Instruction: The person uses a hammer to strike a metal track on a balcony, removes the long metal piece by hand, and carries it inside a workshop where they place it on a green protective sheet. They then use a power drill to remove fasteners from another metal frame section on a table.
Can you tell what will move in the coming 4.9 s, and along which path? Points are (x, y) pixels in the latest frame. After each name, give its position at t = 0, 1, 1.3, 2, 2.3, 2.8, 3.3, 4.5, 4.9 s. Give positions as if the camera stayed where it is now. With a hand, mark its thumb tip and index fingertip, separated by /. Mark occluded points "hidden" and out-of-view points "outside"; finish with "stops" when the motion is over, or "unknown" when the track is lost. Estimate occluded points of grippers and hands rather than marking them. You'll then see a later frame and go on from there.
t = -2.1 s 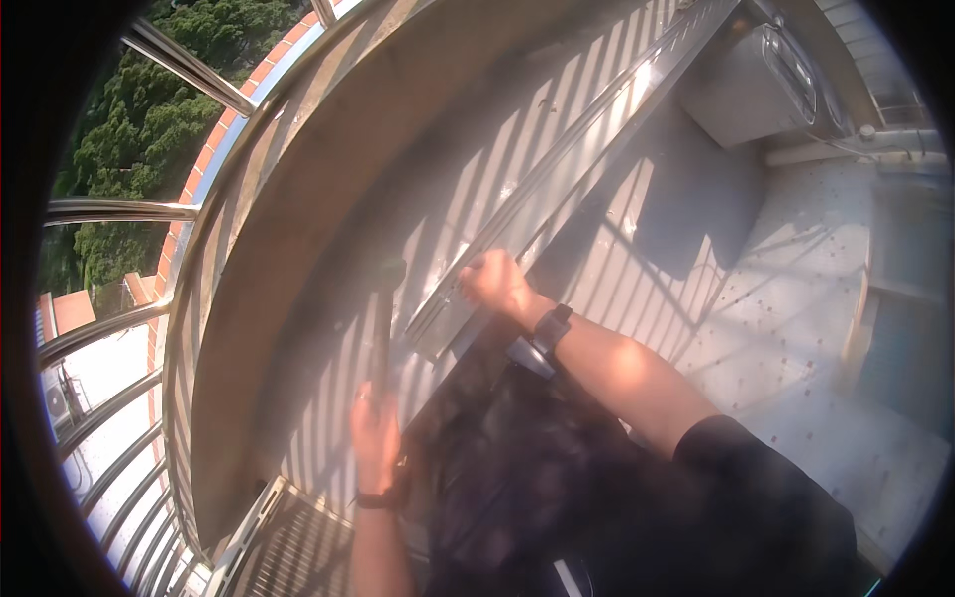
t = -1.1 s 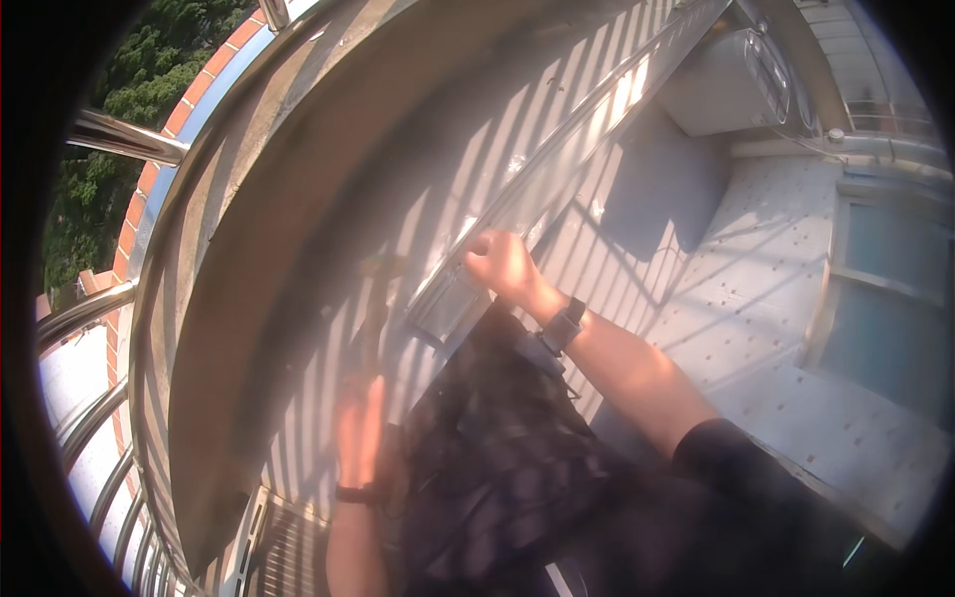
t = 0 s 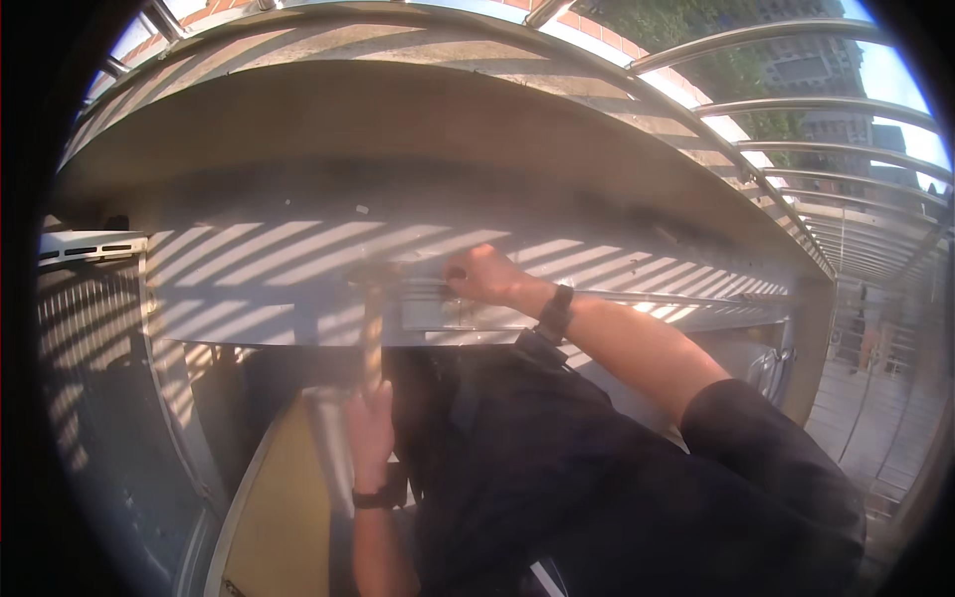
wooden-handled hammer: (373, 321) (386, 323) (392, 318) (394, 323) (399, 330) (402, 340) (417, 350) (421, 343) (416, 340)
long silver metal track: (604, 310) (593, 301) (592, 301) (522, 312) (521, 316) (522, 319) (527, 321) (534, 324) (596, 308)
left hand: (386, 385)/(366, 381) (409, 384)/(398, 378) (407, 382)/(410, 383) (409, 391)/(415, 398) (408, 395)/(415, 408) (418, 405)/(427, 417) (434, 414)/(436, 428) (428, 399)/(436, 418) (421, 404)/(424, 413)
right hand: (453, 280)/(445, 273) (457, 282)/(449, 282) (455, 282)/(448, 282) (456, 291)/(454, 285) (458, 296)/(458, 293) (457, 299)/(458, 295) (461, 302)/(463, 300) (460, 300)/(465, 297) (457, 304)/(456, 287)

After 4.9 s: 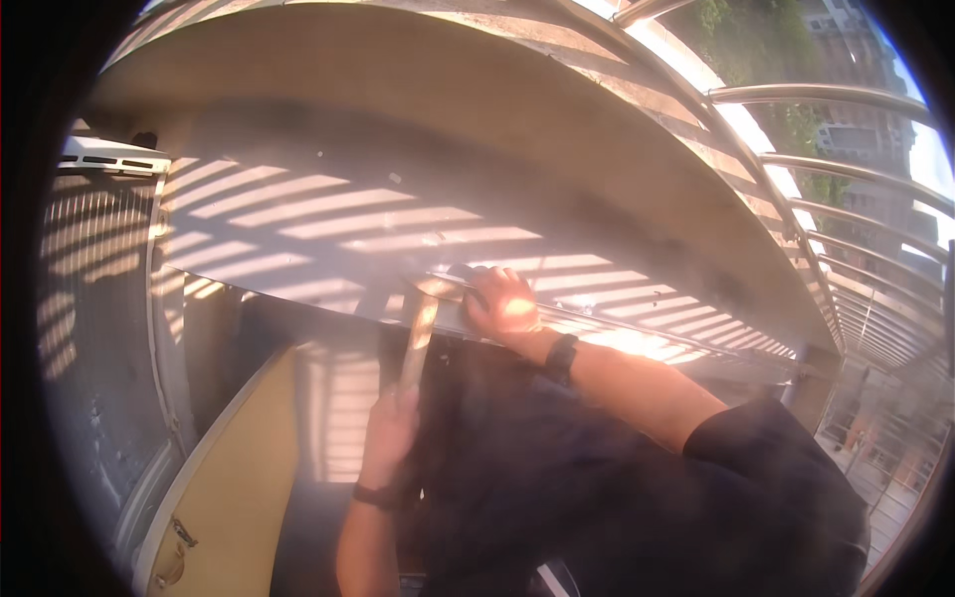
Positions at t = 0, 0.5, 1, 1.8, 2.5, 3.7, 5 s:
wooden-handled hammer: (422, 325) (415, 324) (403, 306) (413, 317) (351, 295) (358, 243) (355, 240)
left hand: (412, 390)/(413, 400) (400, 387)/(401, 397) (384, 379)/(388, 393) (391, 380)/(393, 388) (342, 367)/(344, 374) (463, 290)/(449, 277) (337, 281)/(328, 271)
right hand: (473, 298)/(475, 280) (469, 301)/(475, 281) (470, 300)/(478, 289) (472, 298)/(479, 285) (476, 308)/(484, 277) (510, 329)/(542, 292) (512, 326)/(543, 291)

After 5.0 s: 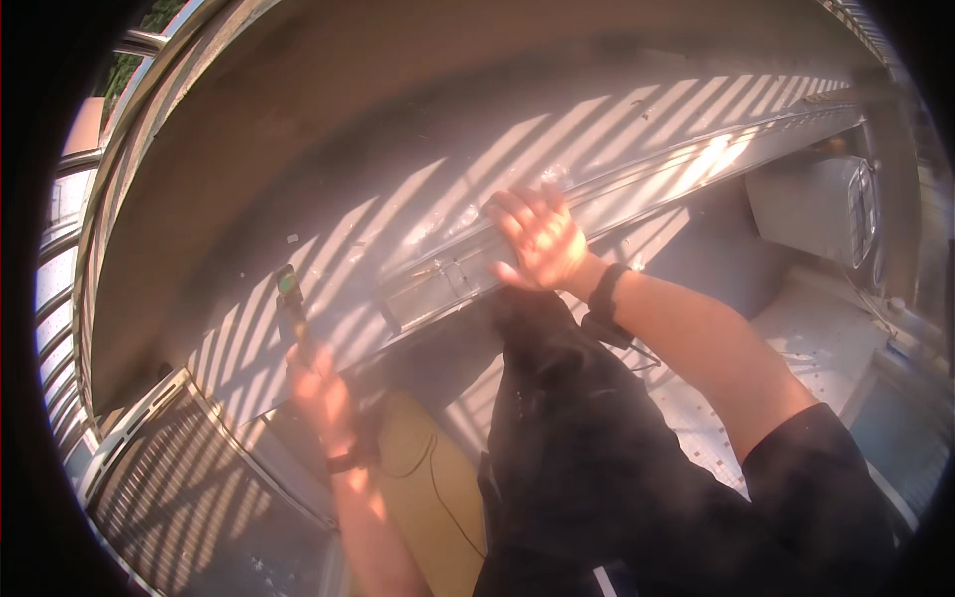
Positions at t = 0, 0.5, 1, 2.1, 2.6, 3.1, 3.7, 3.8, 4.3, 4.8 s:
wooden-handled hammer: (297, 318) (396, 322) (320, 333) (314, 338) (314, 338) (314, 338) (314, 338) (314, 338) (314, 338) (313, 328)
long silver metal track: (619, 200) (624, 198) (627, 196) (620, 195) (610, 198) (601, 200) (604, 200) (608, 199) (609, 197) (600, 208)
left hand: (322, 352)/(314, 348) (392, 365)/(391, 371) (341, 361)/(332, 362) (444, 321)/(407, 285) (445, 317)/(412, 270) (443, 315)/(413, 270) (443, 314)/(412, 269) (446, 313)/(414, 267) (464, 307)/(408, 254) (347, 358)/(313, 349)
right hand: (499, 262)/(496, 206) (494, 263)/(492, 208) (495, 262)/(492, 208) (476, 260)/(471, 257) (437, 244)/(452, 254) (436, 243)/(449, 259) (448, 250)/(446, 243) (445, 251)/(446, 245) (441, 254)/(450, 246) (448, 257)/(448, 242)

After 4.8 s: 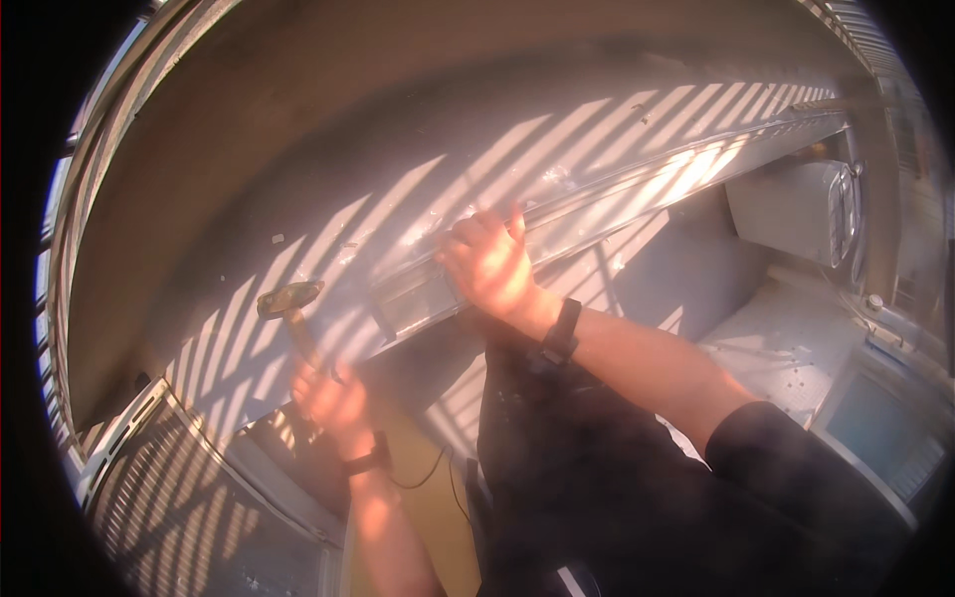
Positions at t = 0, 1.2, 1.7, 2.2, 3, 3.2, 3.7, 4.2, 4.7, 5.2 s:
wooden-handled hammer: (298, 331) (404, 287) (374, 283) (414, 284) (372, 274) (335, 326) (387, 309) (404, 274) (394, 272) (365, 286)
long silver metal track: (604, 210) (615, 203) stops
left hand: (335, 363)/(299, 354) (403, 330)/(390, 320) (392, 329)/(387, 332) (408, 331)/(394, 325) (392, 321)/(372, 325) (363, 362)/(370, 367) (401, 348)/(390, 350) (414, 315)/(399, 318) (406, 317)/(395, 322) (385, 333)/(375, 339)
right hand: (446, 257)/(446, 241) (438, 262)/(441, 251) (442, 261)/(440, 248) (440, 260)/(442, 245) (440, 260)/(440, 237) (476, 266)/(456, 218) (445, 265)/(447, 238) (440, 257)/(442, 243) (440, 259)/(443, 245) (443, 254)/(438, 239)

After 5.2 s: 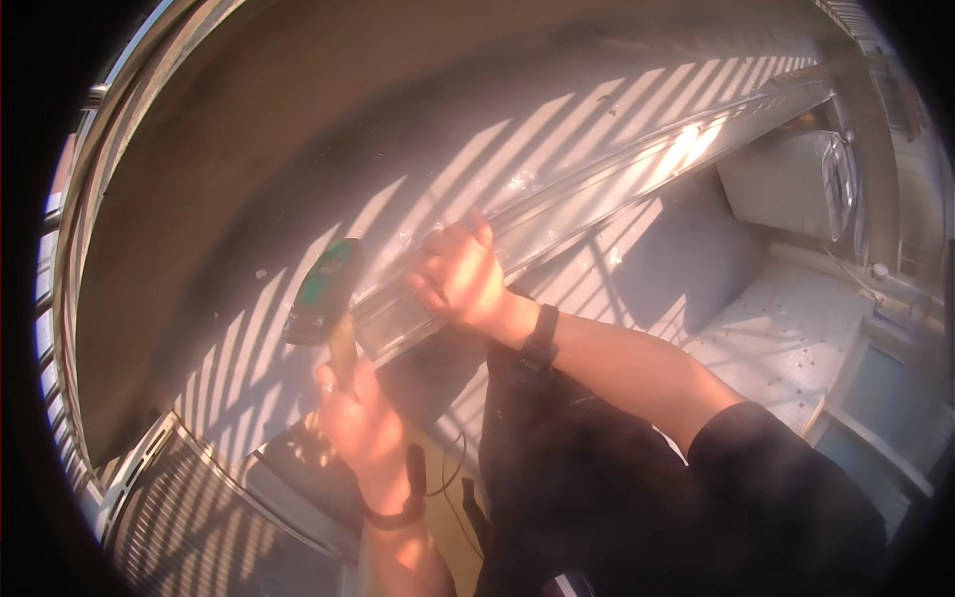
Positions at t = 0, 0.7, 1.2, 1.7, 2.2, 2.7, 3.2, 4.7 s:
wooden-handled hammer: (336, 316) (337, 357) (356, 345) (382, 327) (393, 313) (397, 303) (408, 318) (435, 345)
long silver metal track: (589, 200) (583, 206) (593, 197) (612, 190) (626, 188) (629, 176) (629, 176) (622, 181)
left hand: (361, 358)/(356, 364) (353, 393)/(364, 402) (385, 386)/(379, 381) (410, 360)/(410, 359) (425, 339)/(416, 333) (436, 325)/(404, 325) (451, 353)/(431, 345) (513, 414)/(468, 407)
right hand: (418, 274)/(412, 259) (435, 250)/(429, 243) (489, 247)/(480, 218) (495, 257)/(491, 243) (469, 296)/(458, 224) (470, 291)/(460, 221) (464, 299)/(447, 235) (457, 306)/(408, 256)

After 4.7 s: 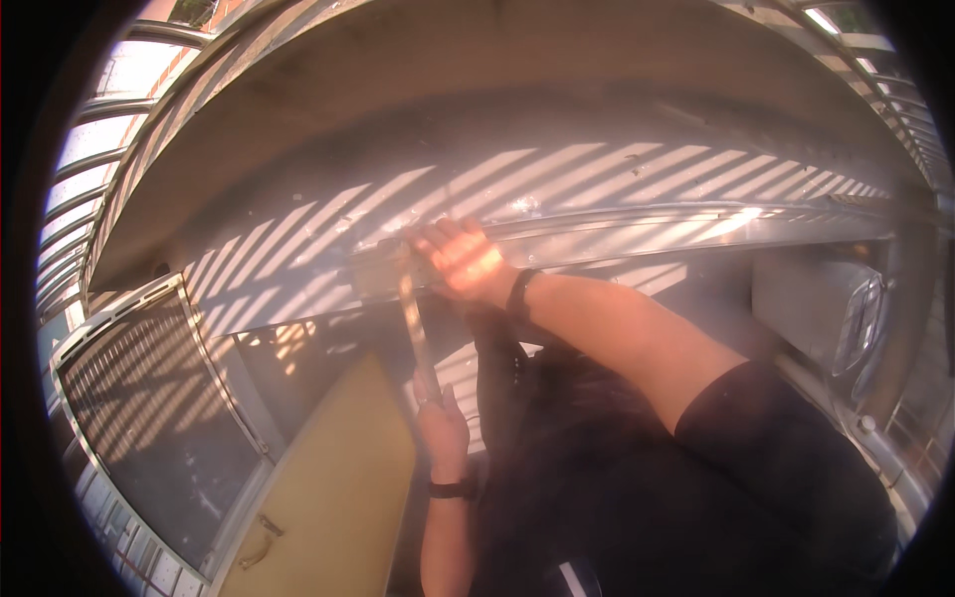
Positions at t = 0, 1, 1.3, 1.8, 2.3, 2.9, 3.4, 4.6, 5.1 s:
wooden-handled hammer: (410, 306) (386, 292) (405, 296) (396, 291) (335, 293) (291, 268) (304, 263) (285, 259) (285, 259)
long silver metal track: (619, 234) (599, 235) (598, 239) (597, 236) (612, 235) (610, 241) (618, 240) (557, 238) (600, 234)
left hand: (447, 388)/(414, 366) (385, 383)/(371, 360) (410, 378)/(396, 366) (399, 386)/(384, 375) (368, 386)/(362, 381) (316, 333)/(302, 328) (334, 335)/(312, 322) (382, 263)/(387, 258) (408, 236)/(409, 233)
right hand: (439, 282)/(414, 227) (448, 279)/(420, 227) (448, 278)/(425, 229) (447, 275)/(423, 226) (438, 271)/(430, 220) (496, 236)/(497, 234) (504, 244)/(504, 232) (414, 253)/(411, 256) (447, 252)/(454, 238)

